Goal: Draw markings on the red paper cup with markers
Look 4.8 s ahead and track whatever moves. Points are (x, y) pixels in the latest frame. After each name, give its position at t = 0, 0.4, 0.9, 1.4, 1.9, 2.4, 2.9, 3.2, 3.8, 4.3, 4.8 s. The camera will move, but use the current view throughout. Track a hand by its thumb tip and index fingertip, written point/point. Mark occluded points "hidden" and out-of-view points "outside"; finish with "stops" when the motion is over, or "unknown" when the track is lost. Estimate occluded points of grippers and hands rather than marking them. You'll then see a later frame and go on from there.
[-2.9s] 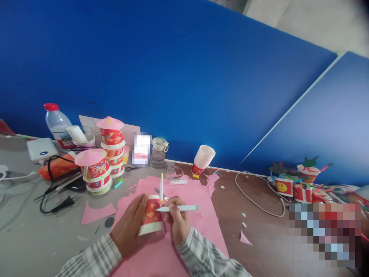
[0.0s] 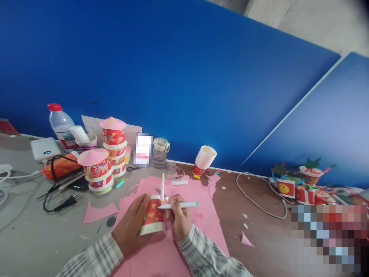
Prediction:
white marker with green end: (179, 205) (179, 205) (179, 206) (178, 207) (181, 206) (181, 207) (177, 212) (175, 215) (175, 214) (175, 209) (178, 208)
right hand: (173, 200)/(170, 205) (172, 200)/(169, 206) (172, 201)/(170, 207) (172, 201)/(169, 207) (176, 199)/(169, 201) (175, 200)/(170, 196) unknown

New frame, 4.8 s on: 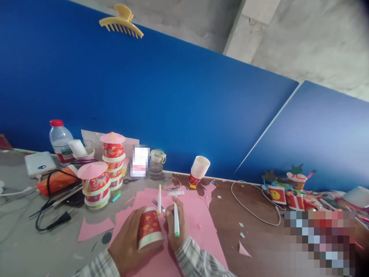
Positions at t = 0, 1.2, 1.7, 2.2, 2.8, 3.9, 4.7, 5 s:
white marker with green end: (176, 219) (177, 217) (177, 217) (177, 218) (181, 219) (176, 220) (190, 194) (189, 194)
left hand: (157, 242)/(146, 206) (160, 245)/(151, 209) (159, 245)/(149, 207) (159, 255)/(150, 210) (160, 251)/(151, 210) (157, 262)/(150, 210) (150, 246)/(150, 209) (148, 245)/(149, 210)
right hand: (169, 211)/(172, 198) (170, 209)/(172, 198) (170, 208)/(171, 198) (169, 210)/(172, 199) (172, 210)/(173, 200) (167, 211)/(167, 200) (191, 196)/(187, 181) (193, 197)/(187, 182)

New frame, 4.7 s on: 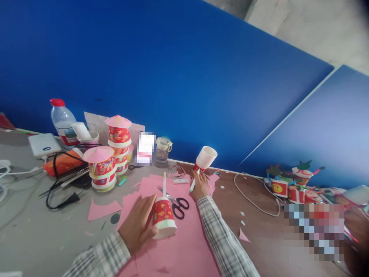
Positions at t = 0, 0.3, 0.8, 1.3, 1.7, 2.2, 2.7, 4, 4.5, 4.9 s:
white marker with green end: (194, 182) (192, 183) (197, 180) (164, 220) (184, 202) (179, 205) (175, 216) hidden (176, 202) (176, 202)
white marker with yellow end: (164, 186) (164, 186) (164, 186) (164, 186) (164, 186) (164, 186) (164, 186) (163, 184) (169, 198) (182, 189)
bright yellow marker cap: hidden hidden (194, 176) (152, 213) (150, 210) (149, 211) (150, 218) hidden (178, 187) (178, 187)
pale yellow marker cap: (164, 175) (164, 175) (164, 175) (164, 175) (164, 175) (164, 175) (164, 175) (158, 174) (151, 181) (144, 188)
left hand: (157, 230)/(156, 196) (156, 228)/(156, 196) (153, 216)/(150, 192) (152, 219)/(154, 207) (147, 213)/(150, 205) (148, 213)/(153, 207) (148, 221)/(154, 214) (169, 236)/(160, 198) (151, 208)/(148, 187) (165, 242)/(155, 195)
right hand: (195, 185)/(191, 171) (196, 185)/(191, 171) (193, 178)/(193, 169) (154, 215)/(155, 204) (181, 195)/(170, 198) (170, 201)/(164, 205) (161, 213)/(151, 217) (161, 188)/(157, 183) (176, 203)/(168, 202) (181, 208)/(178, 181)

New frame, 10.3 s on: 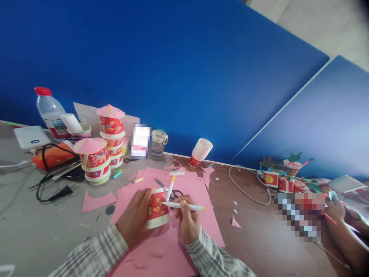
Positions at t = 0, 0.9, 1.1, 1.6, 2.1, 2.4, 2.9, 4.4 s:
right hand: (184, 200)/(176, 204) (184, 200)/(176, 204) (184, 201)/(176, 204) (184, 200)/(176, 204) (185, 200)/(177, 204) (187, 200)/(178, 204) (184, 207)/(181, 211) (182, 208)/(178, 213)

